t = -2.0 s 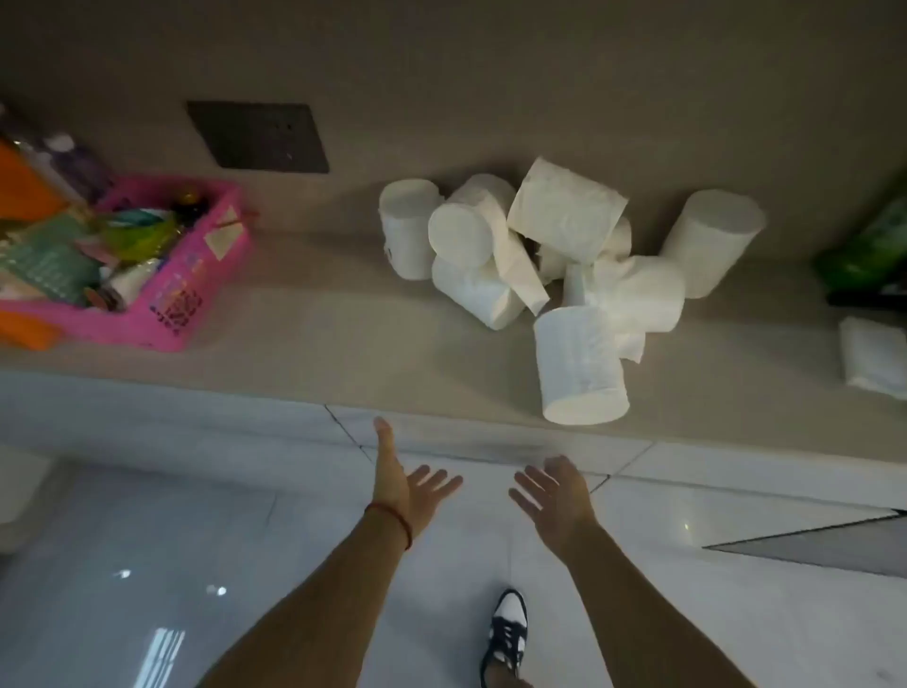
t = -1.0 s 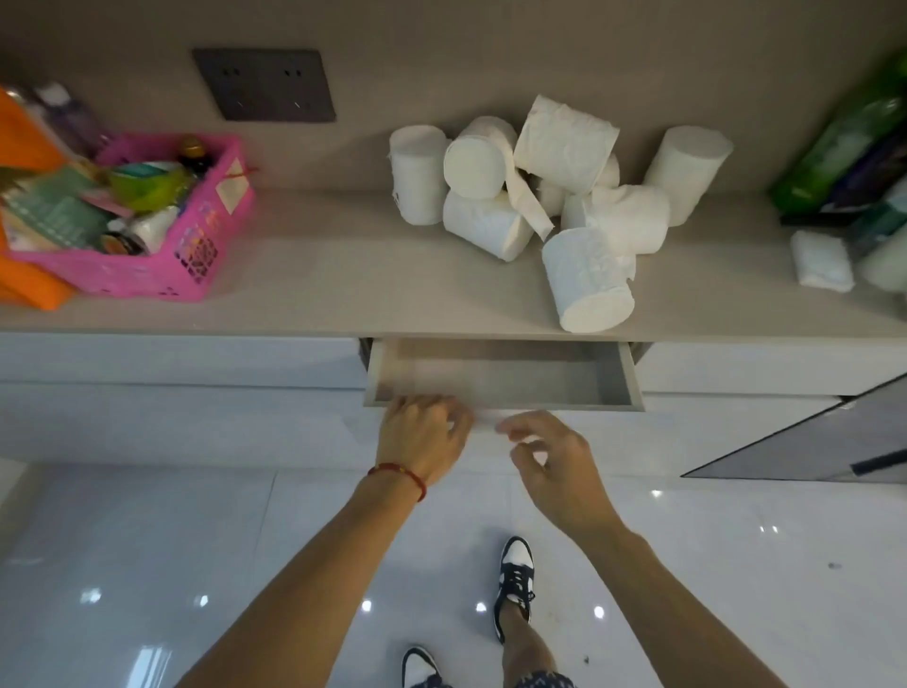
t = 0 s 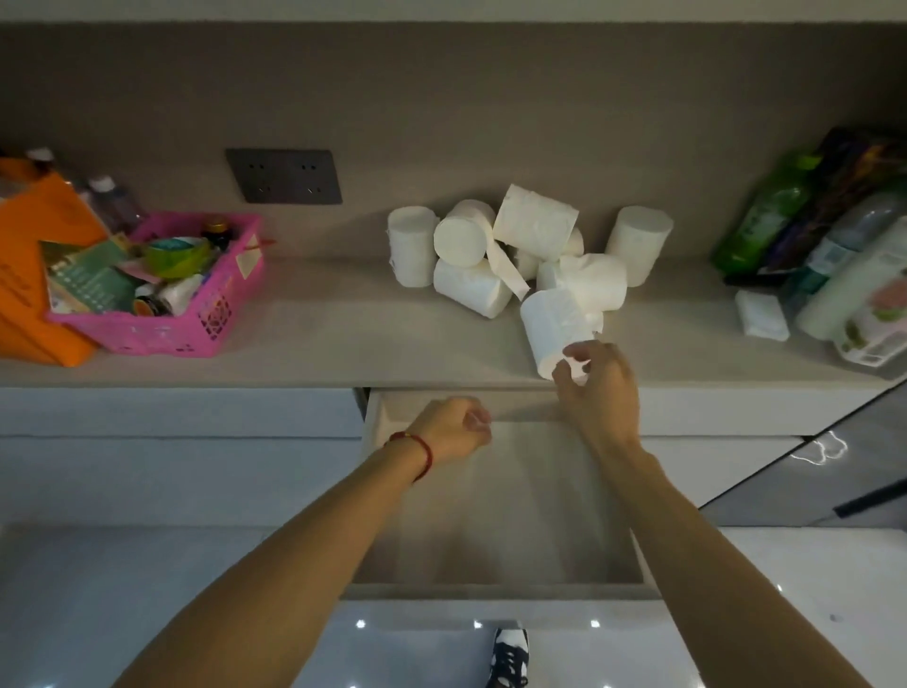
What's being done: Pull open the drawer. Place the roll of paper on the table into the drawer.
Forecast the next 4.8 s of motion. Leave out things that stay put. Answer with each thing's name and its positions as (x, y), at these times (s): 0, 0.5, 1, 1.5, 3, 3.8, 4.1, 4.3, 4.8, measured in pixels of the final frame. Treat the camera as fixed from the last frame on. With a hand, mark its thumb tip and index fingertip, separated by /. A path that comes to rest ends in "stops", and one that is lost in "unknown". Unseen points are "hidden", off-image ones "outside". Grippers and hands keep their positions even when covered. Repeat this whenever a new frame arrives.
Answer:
white toilet paper roll: (558, 333) (539, 351) (425, 461) (404, 438) stops
white toilet paper roll: (463, 233) (463, 233) (463, 233) (463, 233) (422, 343) (429, 374) (444, 373) (443, 384) (469, 449)
left hand: (487, 437)/(490, 429) (538, 333)/(529, 351) (403, 444)/(401, 452) (381, 424)/(391, 427) (425, 381)/(391, 280) (428, 422)/(421, 295) (449, 414)/(421, 298) (449, 422)/(420, 328) (399, 444)/(407, 415)
right hand: (563, 367)/(566, 356) (534, 345)/(551, 350) (408, 461)/(456, 434) (414, 441)/(430, 428) (431, 322)/(429, 335) (464, 346)/(475, 344) (477, 330)/(428, 351) (473, 352)/(434, 369) (439, 433)/(478, 432)

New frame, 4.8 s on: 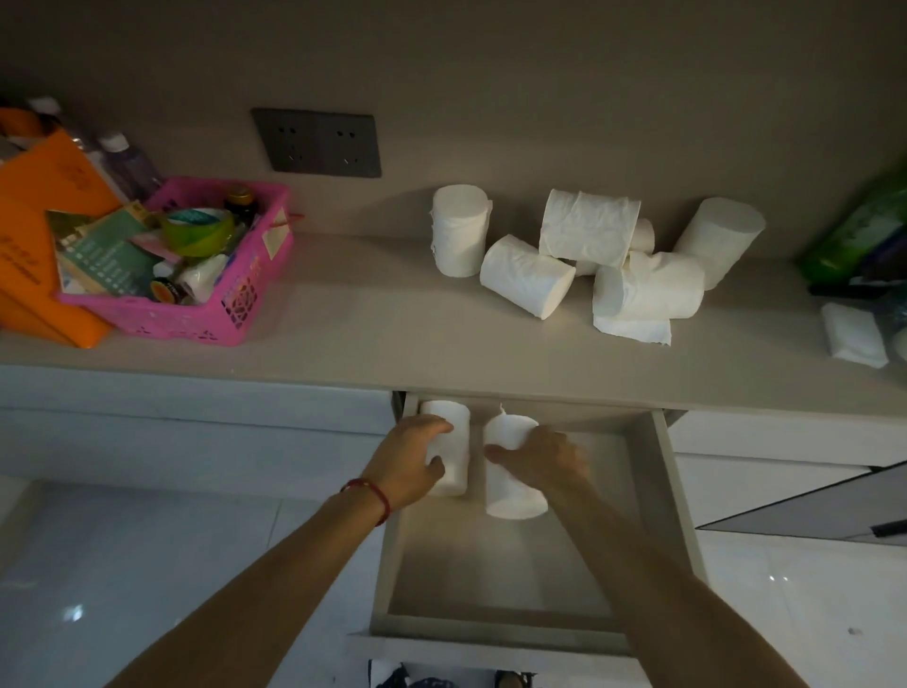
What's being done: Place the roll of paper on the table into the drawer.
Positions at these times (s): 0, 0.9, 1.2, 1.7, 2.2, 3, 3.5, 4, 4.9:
white toilet paper roll: (513, 467) (495, 450) stops
white toilet paper roll: (527, 277) (527, 277) (536, 274) (528, 285) (545, 387) (555, 459) (563, 458) (548, 450) (551, 449)
white toilet paper roll: (588, 227) (588, 227) (599, 211) (597, 208) (635, 345) (608, 461) (616, 454) (608, 449) (605, 456)
left hand: (438, 459)/(447, 424) (471, 398)/(481, 394) (545, 294)/(525, 254) (546, 306)/(509, 243) (534, 432)/(529, 336) (545, 509)/(565, 428) (565, 516)/(573, 434) (545, 480)/(557, 431) (650, 305)/(624, 284)
right hand: (482, 447)/(521, 444) (500, 430)/(521, 420) (591, 257)/(611, 215) (578, 252)/(597, 187) (666, 321)/(629, 326) (586, 453)/(626, 445) (604, 465)/(625, 425) (586, 470)/(622, 428) (669, 287)/(684, 280)

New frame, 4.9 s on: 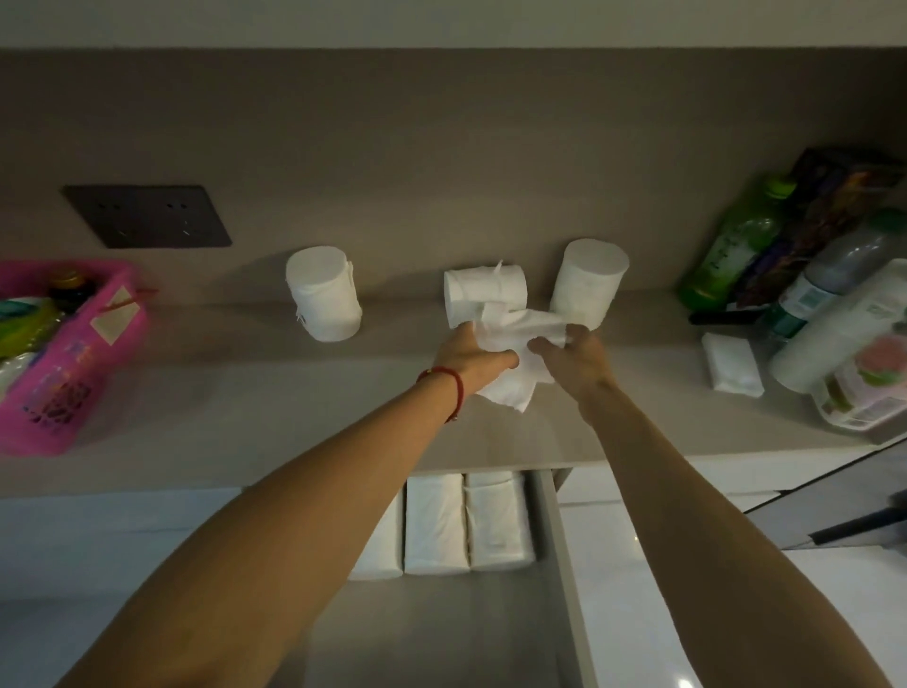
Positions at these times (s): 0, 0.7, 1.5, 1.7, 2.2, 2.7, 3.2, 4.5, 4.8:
white toilet paper roll with loose sheet: (520, 346) (449, 384) (296, 446) (297, 435) (327, 421) (341, 434) (346, 467) (354, 457) (356, 506)
left hand: (515, 361)/(493, 339) (439, 430)/(436, 291) (273, 504)/(319, 364) (269, 510)/(319, 350) (275, 512)/(306, 346) (298, 522)/(319, 337) (328, 558)/(336, 367) (323, 542)/(353, 398) (351, 540)/(362, 452)
right hand: (536, 340)/(556, 328) (515, 370)/(497, 381) (489, 394)/(490, 379) (484, 405)/(487, 391) (455, 435)/(479, 398) (381, 374)/(348, 393) (323, 411)/(369, 397) (390, 406)/(370, 419) (322, 450)/(386, 457)

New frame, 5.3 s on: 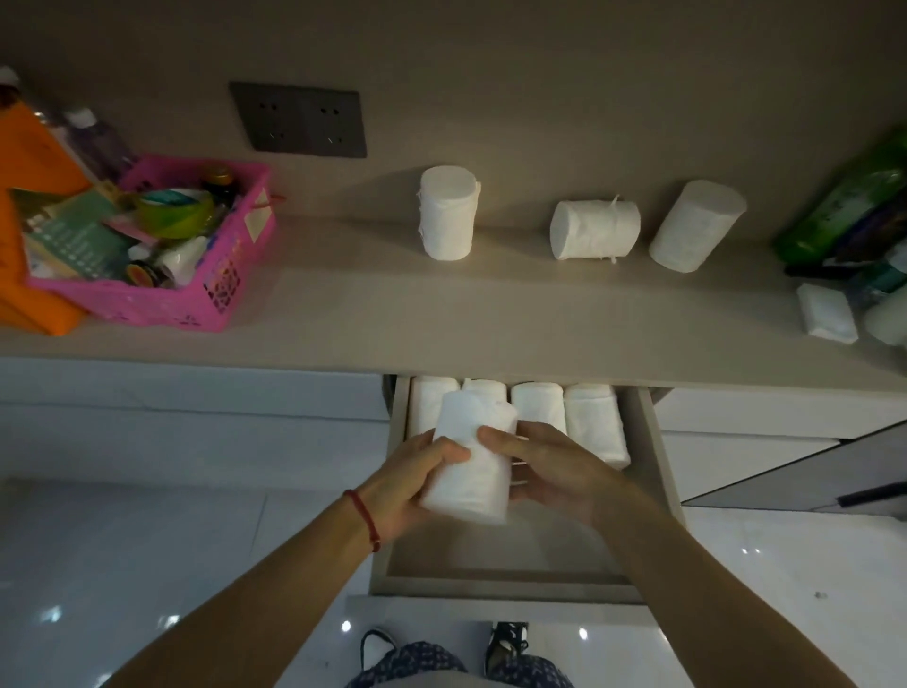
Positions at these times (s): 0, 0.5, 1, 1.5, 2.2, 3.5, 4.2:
white toilet paper roll with loose sheet: (471, 455) (430, 505) (426, 531) (430, 523) stops
white toilet paper roll: (448, 213) (448, 213) (448, 213) (452, 205) (502, 258) (497, 530) (493, 534)
white toilet paper roll: (595, 230) (595, 230) (595, 230) (595, 230) (572, 260) (554, 532) (554, 536)
left hand: (475, 457)/(484, 433) (410, 471)/(392, 445) (399, 443)/(385, 417) (464, 240)/(439, 175) (518, 255)/(503, 215) (527, 499)/(499, 473) (627, 321)/(626, 302)
right hand: (476, 433)/(472, 438) (402, 489)/(467, 475) (413, 498)/(457, 504) (578, 274)/(589, 222) (559, 278)/(593, 237) (525, 540)/(583, 499) (661, 322)/(667, 312)

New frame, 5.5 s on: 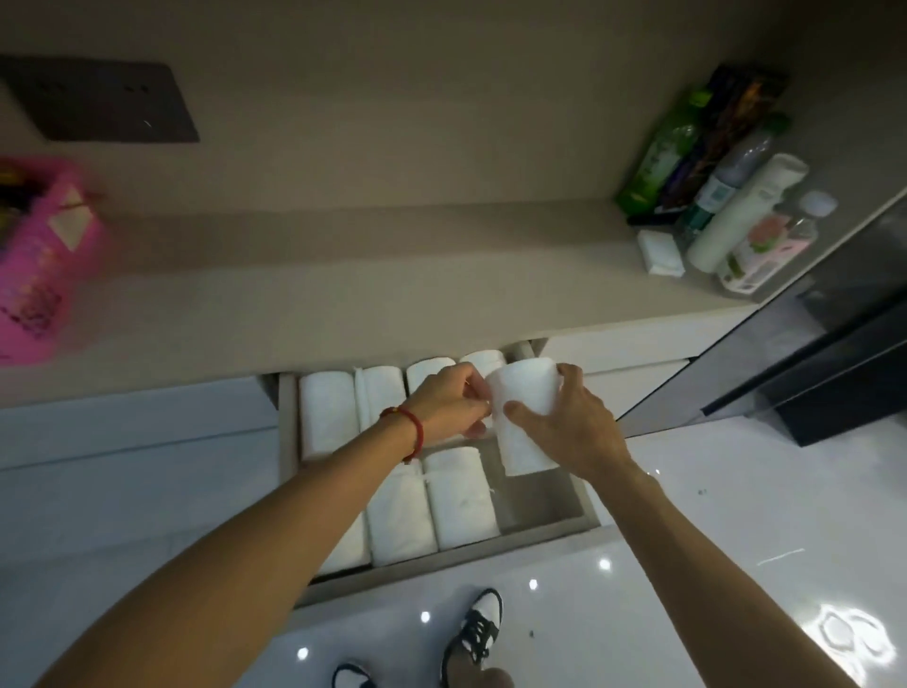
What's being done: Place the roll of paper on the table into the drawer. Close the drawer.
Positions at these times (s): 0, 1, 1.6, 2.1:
white-fronted drawer: (425, 475) (426, 465) (424, 406) (414, 386)
white toilet paper roll: (527, 416) (523, 482) (523, 482) hidden
left hand: (478, 409)/(484, 399) (453, 596)/(457, 524) (400, 462)/(387, 368) (380, 390)/(374, 338)
right hand: (504, 401)/(555, 372) (516, 561)/(501, 502) (480, 440)/(486, 348) (471, 370)/(479, 326)

